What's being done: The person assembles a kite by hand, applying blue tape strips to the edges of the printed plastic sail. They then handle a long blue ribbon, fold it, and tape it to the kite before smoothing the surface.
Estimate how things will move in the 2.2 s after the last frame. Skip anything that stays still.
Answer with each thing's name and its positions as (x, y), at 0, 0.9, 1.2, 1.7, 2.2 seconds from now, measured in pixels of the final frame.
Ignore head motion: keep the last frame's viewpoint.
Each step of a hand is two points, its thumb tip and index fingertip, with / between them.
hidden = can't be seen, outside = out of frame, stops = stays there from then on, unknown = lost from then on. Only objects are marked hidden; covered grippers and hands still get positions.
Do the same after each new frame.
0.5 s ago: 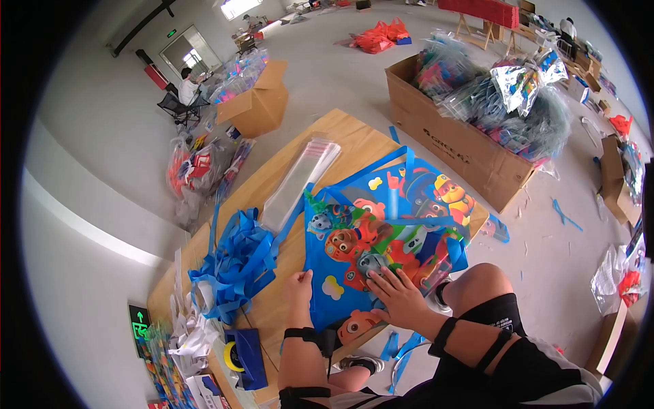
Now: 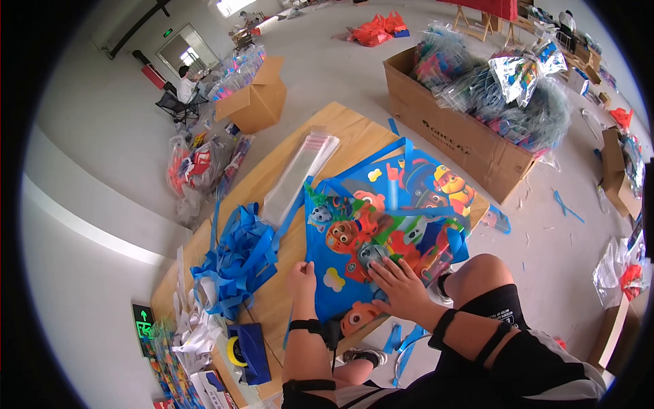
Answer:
left hand: (312, 262)/(307, 267) (358, 316)/(336, 302) (347, 325)/(322, 315) (317, 305)/(310, 308) (315, 303)/(310, 307)

